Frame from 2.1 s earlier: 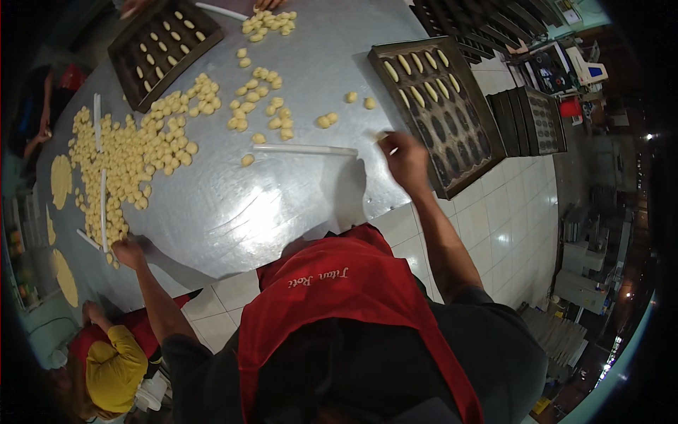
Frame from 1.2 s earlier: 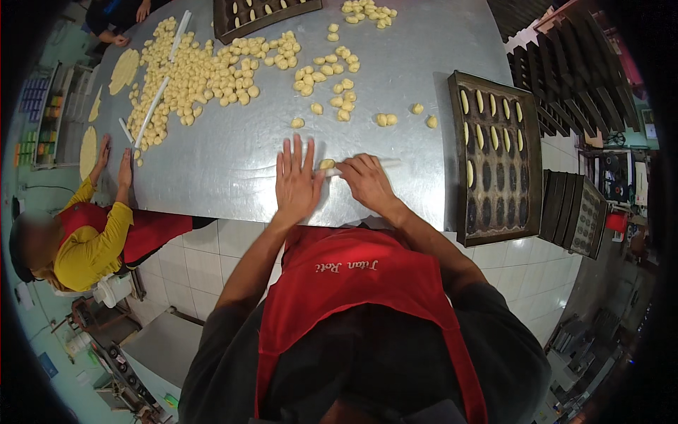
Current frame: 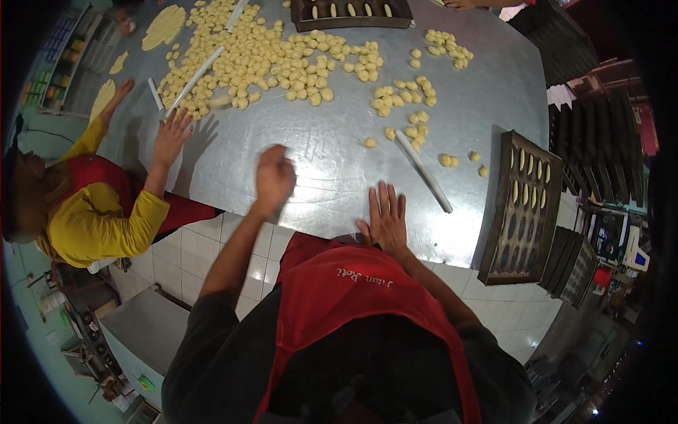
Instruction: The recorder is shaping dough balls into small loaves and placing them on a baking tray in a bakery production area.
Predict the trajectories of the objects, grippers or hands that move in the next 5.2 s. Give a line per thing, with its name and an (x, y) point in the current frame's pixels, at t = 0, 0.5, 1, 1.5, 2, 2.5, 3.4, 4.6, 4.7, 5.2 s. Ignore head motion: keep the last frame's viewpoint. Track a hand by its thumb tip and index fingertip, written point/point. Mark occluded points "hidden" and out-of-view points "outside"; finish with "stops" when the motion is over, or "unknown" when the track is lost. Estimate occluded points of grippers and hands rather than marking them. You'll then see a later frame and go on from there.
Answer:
white rolling pin: (424, 171) (424, 171) (424, 171) (422, 170) (397, 195) (411, 165) stops
piece of yellow dough: (383, 201) (375, 207) (547, 225) (511, 225) stops
piece of yellow dough: hidden hidden (321, 165) (352, 175) (385, 186) (383, 199) hidden (382, 213) (378, 217) (379, 206)
left hand: (286, 161)/(285, 150) (234, 89)/(224, 90) (316, 162)/(315, 152) (382, 200)/(385, 184) (369, 181)/(368, 152) (378, 223)/(379, 202) (294, 203)/(290, 183) (237, 138)/(234, 129) (226, 119)/(219, 113) (271, 153)/(265, 145)
right hand: (362, 212)/(373, 185) (372, 211)/(380, 191) (530, 225)/(534, 224) (413, 177)/(419, 164) (389, 193)/(395, 175) (394, 213)/(384, 199) (355, 200)/(361, 169) (384, 216)/(384, 202) (371, 211)/(374, 187) (380, 217)/(384, 201)

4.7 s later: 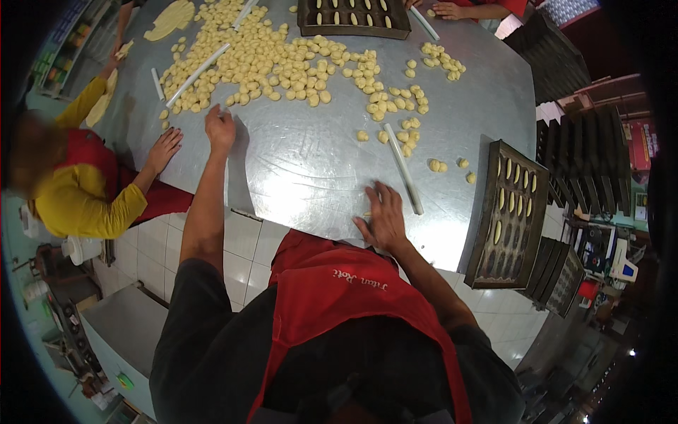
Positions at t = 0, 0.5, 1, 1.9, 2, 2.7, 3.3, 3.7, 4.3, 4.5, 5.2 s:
white rolling pin: (404, 169) (404, 169) (404, 169) (373, 179) (376, 195) (408, 160) (408, 160) (408, 160) (408, 160) (406, 163) (392, 201)
piece of yellow dough: (369, 216) (370, 206) (528, 242) (508, 235) stops
piece of yellow dough: hidden (267, 149) (324, 175) (368, 189) (370, 185) hidden hidden (420, 193) (517, 237) stops
piece of yellow dough: hidden hidden hidden hidden hidden hidden (293, 95) (285, 148) (367, 190) (371, 191) (384, 195)
left hand: (228, 111)/(222, 105) (269, 148)/(264, 140) (327, 176)/(328, 167) (359, 167)/(357, 138) (358, 182)/(358, 154) (354, 216)/(357, 202) (298, 98)/(290, 91) (283, 146)/(277, 135) (353, 189)/(351, 172) (370, 205)/(376, 191) (368, 215)/(375, 189)
right hand: (362, 211)/(367, 188) (371, 218)/(376, 202) (516, 242)/(525, 242) (378, 184)/(385, 166) (375, 198)/(385, 180) (358, 189)/(359, 174) (339, 196)/(350, 165) (423, 202)/(428, 196) (444, 195)/(455, 183) (398, 173)/(405, 162) (386, 205)/(391, 194)

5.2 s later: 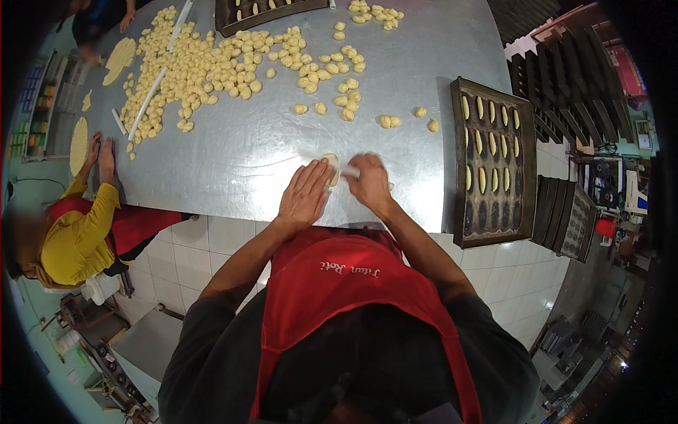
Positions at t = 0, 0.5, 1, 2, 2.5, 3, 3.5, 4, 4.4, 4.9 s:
white rolling pin: (347, 171) (362, 133) (362, 133) (362, 133) (358, 146) (337, 184) (357, 129) stops
piece of yellow dough: (331, 167) (323, 181) (409, 179) (518, 182) stops
piece of yellow dough: hidden hidden hidden (269, 174) (325, 167) (326, 168) (326, 173) (324, 179) (323, 184) (498, 226)
left hand: (327, 191)/(326, 163) (323, 201)/(327, 183) (278, 82)/(278, 71) (274, 171)/(272, 166) (325, 188)/(325, 165) (317, 187)/(315, 158) (327, 205)/(326, 181) (260, 140)/(260, 132) (293, 56)/(286, 56) (268, 138)/(268, 130)
right hand: (346, 177)/(348, 164) (328, 170)/(319, 148) (302, 159)/(308, 135) (511, 189)/(517, 184) (359, 157)/(359, 144) (338, 189)/(341, 170) (343, 184)/(334, 174) (300, 181)/(301, 148) (326, 189)/(324, 174) (478, 224)/(486, 218)

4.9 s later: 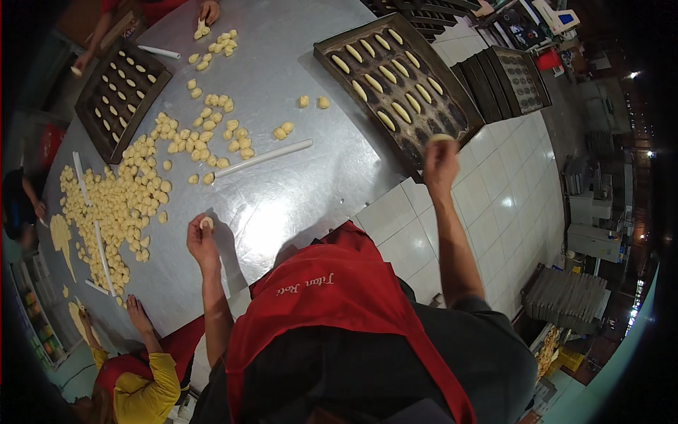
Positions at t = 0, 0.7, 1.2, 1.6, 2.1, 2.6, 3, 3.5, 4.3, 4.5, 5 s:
white rolling pin: (263, 158) (283, 202) (282, 199) (271, 165) (271, 165) (271, 165) (271, 165) (274, 164) (280, 163) (284, 155) (284, 155)
piece of yellow dough: (442, 139) (411, 151) stops
piece of yellow dough: (206, 224) (265, 207) (264, 207) (270, 214) (271, 216) (272, 218) (458, 120) (425, 138) stops
piece of yellow dough: hidden hidden hidden hidden hidden (177, 167) (219, 235) (273, 198) (269, 202) (270, 205) (272, 209)
left hand: (206, 220)/(202, 213) (269, 219)/(247, 199) (281, 233)/(266, 209) (287, 240)/(273, 220) (194, 219)/(189, 211) (182, 167)/(174, 165) (215, 230)/(213, 226) (273, 210)/(267, 197) (272, 213)/(257, 193) (283, 227)/(270, 208) (204, 223)/(198, 217)
right hand: (424, 150)/(428, 140) (285, 199)/(274, 191) (289, 202)/(284, 193) (284, 213)/(278, 209) (252, 229)/(238, 200) (285, 220)/(276, 211) (434, 134)/(442, 122) (275, 175)/(270, 156) (284, 187)/(275, 179) (293, 212)/(278, 203) (263, 233)/(247, 204)

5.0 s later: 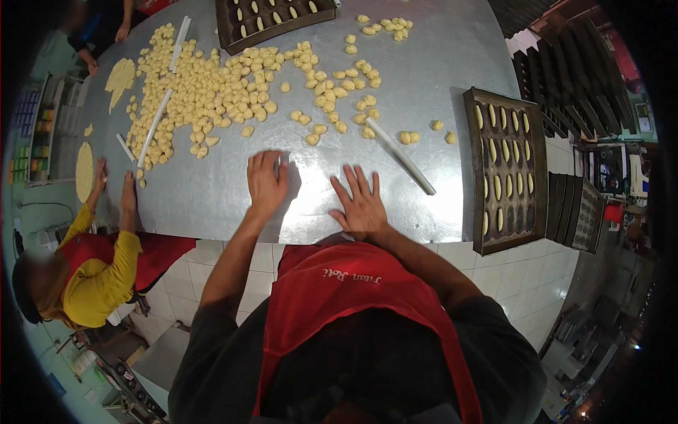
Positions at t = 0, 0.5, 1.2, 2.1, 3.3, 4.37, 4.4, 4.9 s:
white rolling pin: (400, 156) (400, 156) (400, 156) (394, 173) (403, 155) stops
piece of yellow dough: (357, 192) (357, 197) hidden (515, 218) stops
piece of yellow dough: hidden hidden (314, 173) hidden hidden (510, 188) (530, 193) (523, 215)
piece of yellow dough: hidden hidden hidden hidden hidden (291, 167) (292, 172) (344, 180)
left hand: (285, 161)/(284, 152) (309, 74)/(298, 76) (320, 180)/(316, 162) (361, 204)/(365, 176) (340, 214)/(344, 200) (292, 163)/(289, 152) (294, 167)/(291, 155) (344, 182)/(340, 164)
right hand: (330, 206)/(335, 172) (364, 203)/(365, 192) (465, 184)/(475, 174) (382, 178)/(386, 159) (340, 176)/(346, 163) (496, 200)/(502, 195) (522, 205)/(528, 200) (425, 166)/(433, 150)

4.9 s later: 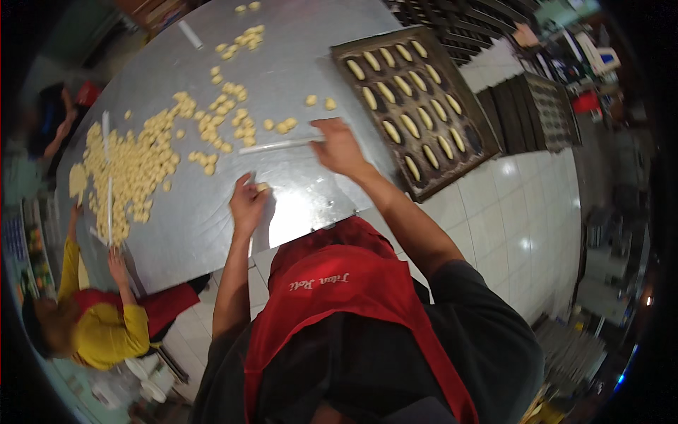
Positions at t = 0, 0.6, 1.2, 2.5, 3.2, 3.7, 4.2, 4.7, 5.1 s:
white rolling pin: (286, 144) (272, 167) (282, 165) (294, 143) stops
piece of yellow dough: (262, 188) (268, 182) (272, 178) (277, 188) hidden hidden hidden (272, 194) hidden
left hand: (262, 189)/(253, 175) (250, 166)/(233, 143) (273, 198)/(268, 185) (283, 216)/(275, 194) (226, 211)/(216, 201) stops
right hand: (323, 142)/(323, 124) (268, 171)/(266, 153) (285, 175)/(287, 166) (294, 202)/(278, 187) (237, 187)/(229, 156) (245, 175)/(244, 150) (251, 176)/(250, 155) (275, 199)/(271, 188) (260, 186)/(255, 156)

